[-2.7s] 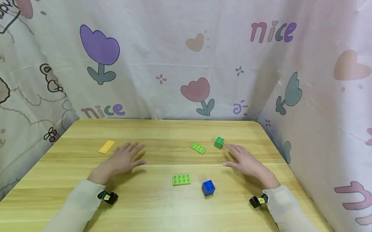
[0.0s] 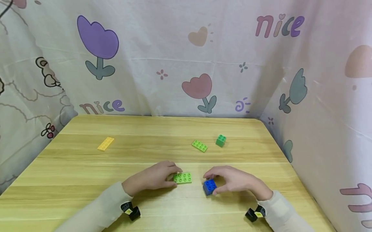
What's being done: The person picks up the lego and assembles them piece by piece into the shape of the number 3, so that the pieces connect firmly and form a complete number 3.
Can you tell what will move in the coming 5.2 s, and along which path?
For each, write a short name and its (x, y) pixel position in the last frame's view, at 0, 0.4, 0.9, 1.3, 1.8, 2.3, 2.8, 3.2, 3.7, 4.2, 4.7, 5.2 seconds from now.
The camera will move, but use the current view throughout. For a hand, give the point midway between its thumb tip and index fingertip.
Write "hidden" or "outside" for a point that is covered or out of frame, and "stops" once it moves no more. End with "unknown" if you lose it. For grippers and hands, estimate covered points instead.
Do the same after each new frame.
blue square lego brick: (210, 187) (210, 186) (209, 185) (208, 182) (206, 170) (199, 163) (193, 163) (191, 165) (189, 171) stops
right hand: (205, 187) (205, 189) (204, 187) (204, 183) (202, 171) (195, 164) (188, 163) (186, 166) (184, 171) stops

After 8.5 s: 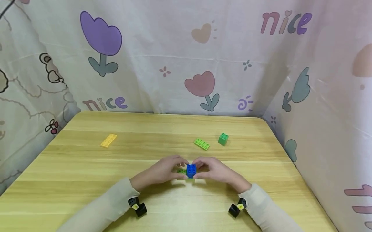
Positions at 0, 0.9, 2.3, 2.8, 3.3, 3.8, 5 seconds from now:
light green lego plate: (202, 144) (202, 144) (202, 144) (202, 144) (202, 144) (202, 146) (195, 149)
right hand: (189, 173) (193, 169) (199, 147) (199, 146) (199, 146) (201, 148) (194, 151)

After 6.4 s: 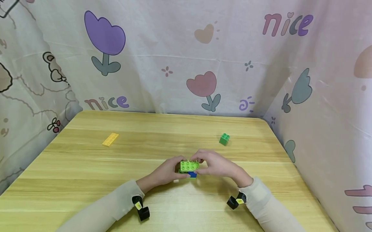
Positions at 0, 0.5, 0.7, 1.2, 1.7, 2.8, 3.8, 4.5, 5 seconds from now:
right hand: (189, 168) (188, 169) (187, 169) (187, 170) (187, 171) (186, 171) (187, 171) (187, 171) (193, 159)

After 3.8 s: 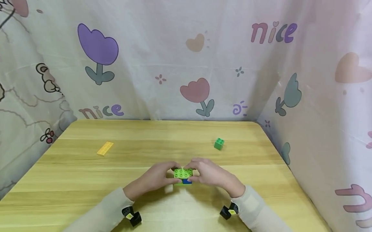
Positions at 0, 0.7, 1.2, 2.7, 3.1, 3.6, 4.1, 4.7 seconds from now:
right hand: (182, 177) (182, 176) (187, 165) (210, 141) (214, 142) (216, 141) (216, 142) (212, 142)

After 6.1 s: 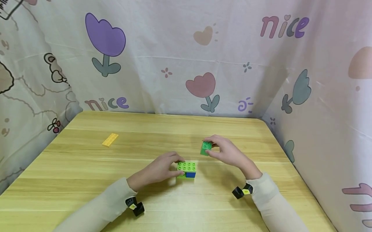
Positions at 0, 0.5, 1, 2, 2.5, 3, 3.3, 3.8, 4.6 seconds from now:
dark green square lego brick: (206, 148) (200, 154) (196, 160) (194, 163) stops
left hand: (181, 170) (181, 170) (181, 170) (181, 171) (181, 170) (181, 171) (181, 171) (180, 171) (173, 158)
right hand: (201, 147) (195, 154) (189, 160) (187, 164) stops

